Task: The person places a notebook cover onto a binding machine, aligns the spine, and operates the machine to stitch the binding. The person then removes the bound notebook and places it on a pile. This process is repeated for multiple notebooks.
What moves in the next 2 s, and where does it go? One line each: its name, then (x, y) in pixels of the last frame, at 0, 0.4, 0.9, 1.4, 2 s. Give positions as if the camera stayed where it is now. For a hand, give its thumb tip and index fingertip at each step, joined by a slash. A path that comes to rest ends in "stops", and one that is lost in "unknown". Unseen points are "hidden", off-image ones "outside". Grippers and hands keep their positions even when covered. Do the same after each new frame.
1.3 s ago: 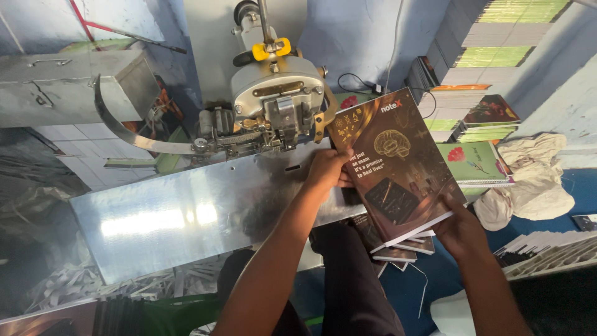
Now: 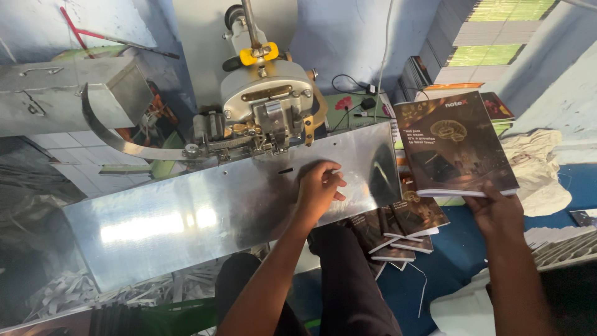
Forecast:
dark brown notebook: (453, 145) (446, 150) (398, 219) stops
left hand: (340, 176)/(340, 169) (338, 176)/(338, 170) (338, 177)/(338, 171) (340, 177)/(339, 171) (330, 179)/(322, 166)
right hand: (488, 182)/(491, 173) (478, 176)/(480, 169) (462, 188)/(469, 201) (481, 149)/(480, 153) (384, 146)/(396, 125)

